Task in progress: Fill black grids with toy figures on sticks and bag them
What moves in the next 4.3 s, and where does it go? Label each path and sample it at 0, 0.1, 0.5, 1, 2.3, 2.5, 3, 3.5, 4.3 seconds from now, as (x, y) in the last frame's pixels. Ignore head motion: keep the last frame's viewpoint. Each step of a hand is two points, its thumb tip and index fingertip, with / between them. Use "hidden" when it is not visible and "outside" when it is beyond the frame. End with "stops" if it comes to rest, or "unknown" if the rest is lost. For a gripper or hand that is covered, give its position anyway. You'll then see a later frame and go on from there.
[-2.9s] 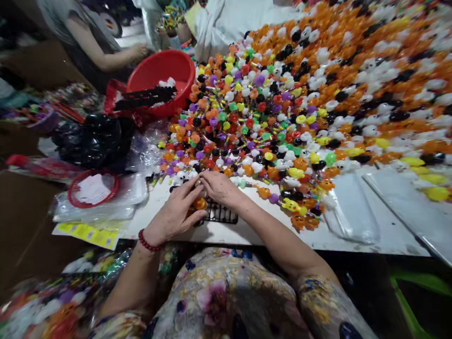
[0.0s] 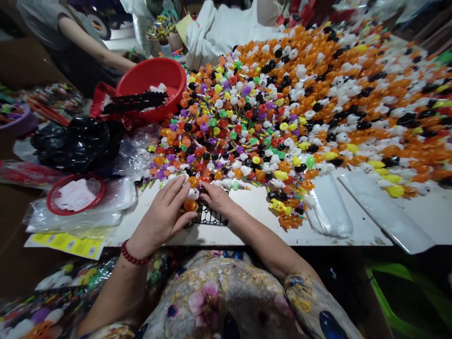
black plastic grid: (206, 212) (205, 207) (205, 207) (203, 201) (202, 201) (203, 201) (202, 208) (200, 211) (205, 205)
white and green toy stick: (227, 183) (227, 183) (228, 187) (212, 218) (199, 210) (199, 210) (199, 210) hidden hidden
yellow toy figure stick: (277, 204) (277, 204) (277, 204) (277, 204) (277, 204) (277, 204) (273, 200) (206, 201) hidden
left hand: (193, 211)/(194, 182) (195, 226)/(200, 198) (216, 242)/(223, 232) (206, 223)/(209, 213) (203, 225)/(207, 217) (203, 225)/(206, 219) (198, 232)/(204, 227) (199, 218)/(208, 206) (197, 216)/(205, 204)
right hand: (202, 193)/(196, 186) (214, 191)/(209, 183) (244, 193)/(238, 193) (229, 213)/(226, 213) (200, 213)/(198, 209) (228, 217)/(223, 207) (286, 213)/(282, 207) (211, 196)/(208, 193) (267, 210)/(259, 202)

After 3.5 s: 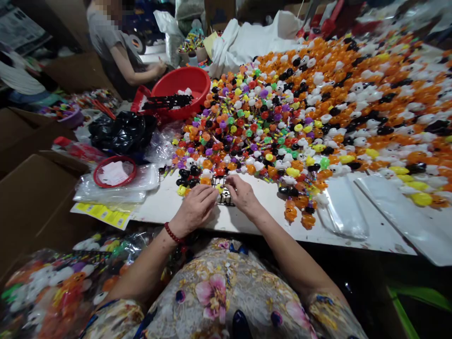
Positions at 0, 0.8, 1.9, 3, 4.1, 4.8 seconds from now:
left hand: (214, 202)/(223, 191) (211, 201)/(220, 190) (211, 200)/(220, 190) (223, 195)/(227, 182) (218, 192)/(224, 176) (218, 192)/(222, 179)
right hand: (225, 185)/(222, 182) (277, 204)/(270, 197) (217, 193)/(215, 187) (291, 193)/(289, 191) (215, 175)/(210, 170) (300, 215)/(291, 210)

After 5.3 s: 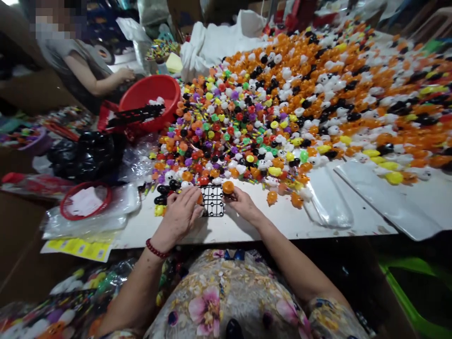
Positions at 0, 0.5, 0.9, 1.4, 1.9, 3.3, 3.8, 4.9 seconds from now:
black plastic grid: (203, 201) (201, 202) (203, 202) (205, 202) (205, 202) (204, 202) (204, 210) (206, 208)
orange pumpkin stick: (228, 187) (208, 178) (203, 184) hidden hidden hidden hidden hidden
orange toy figure stick: (297, 201) (297, 201) (297, 201) (297, 201) (282, 188) (200, 188) (201, 194) hidden
left hand: (199, 205)/(204, 191) (199, 205)/(202, 190) (197, 206)/(202, 189) (202, 202)/(208, 184) (204, 201)/(208, 185) (197, 195)/(202, 182) (195, 204)/(204, 191) (201, 201)/(207, 183)
right hand: (222, 199)/(224, 196) (203, 190)/(200, 188) (203, 197)/(198, 192) (241, 199)/(233, 194) (285, 190)/(282, 191) (195, 180)/(197, 177) (204, 191)/(198, 191) (252, 206)/(250, 189)

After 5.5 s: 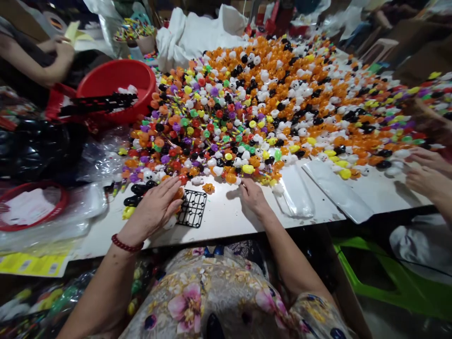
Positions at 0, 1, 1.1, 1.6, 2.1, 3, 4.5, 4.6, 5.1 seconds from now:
orange pumpkin stick: (231, 177) (186, 173) (186, 173) (184, 180) (186, 180) (182, 176) stops
left hand: (179, 200)/(182, 182) (179, 199)/(184, 180) (179, 199)/(184, 180) (179, 199)/(184, 180) (181, 198)/(185, 178) (191, 241)/(201, 229) (194, 224)/(196, 213) (193, 224)/(195, 214) (191, 225)/(193, 214)
right hand: (240, 185)/(234, 183) (186, 189)/(184, 185) (186, 189)/(184, 184) (191, 191)/(185, 186) (190, 190)/(184, 185) (228, 178)/(227, 179) (197, 206)/(194, 206) (208, 194)/(205, 191) (224, 190)/(220, 187)

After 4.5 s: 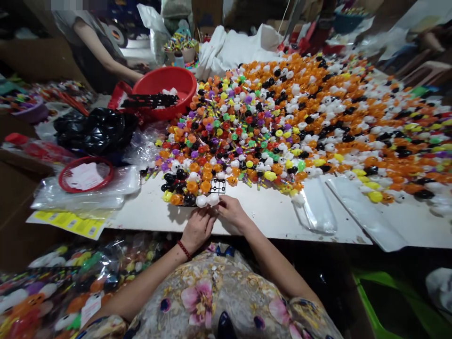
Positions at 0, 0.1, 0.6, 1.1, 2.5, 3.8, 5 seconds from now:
orange and green pumpkin stick: hidden hidden (232, 181) (223, 190) (212, 192) stops
white skull stick: hidden hidden hidden hidden (247, 176) (217, 182) (217, 182)
yellow toy figure stick: hidden hidden hidden hidden hidden (281, 216) (219, 174)
left hand: (212, 217)/(216, 207) (211, 217)/(215, 208) (209, 217)/(212, 208) (209, 213)/(211, 208) (210, 215)/(209, 210) stops
right hand: (217, 201)/(214, 200) (228, 191)/(226, 188) (244, 191)/(240, 187) (216, 198)/(216, 198) (238, 186)/(239, 185) (288, 212)/(282, 204) (218, 189)/(214, 184)

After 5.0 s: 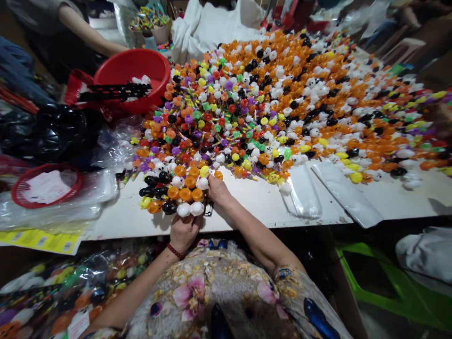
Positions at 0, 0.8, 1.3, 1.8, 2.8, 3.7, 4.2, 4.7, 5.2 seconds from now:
orange and red pumpkin stick: hidden (218, 191) (214, 199) (210, 205) (208, 208) stops
yellow and purple toy stick: hidden hidden hidden hidden (234, 176) (206, 193) stops
white ghost stick: hidden hidden hidden hidden hidden (247, 179) (247, 179) (239, 188) hidden
right hand: (206, 186)/(201, 182) (233, 199)/(227, 197) (209, 208)/(210, 207) (210, 210)/(208, 211) (243, 188)/(240, 186) (213, 200)/(208, 200) (222, 189)/(219, 183) (238, 191)/(240, 189) unknown

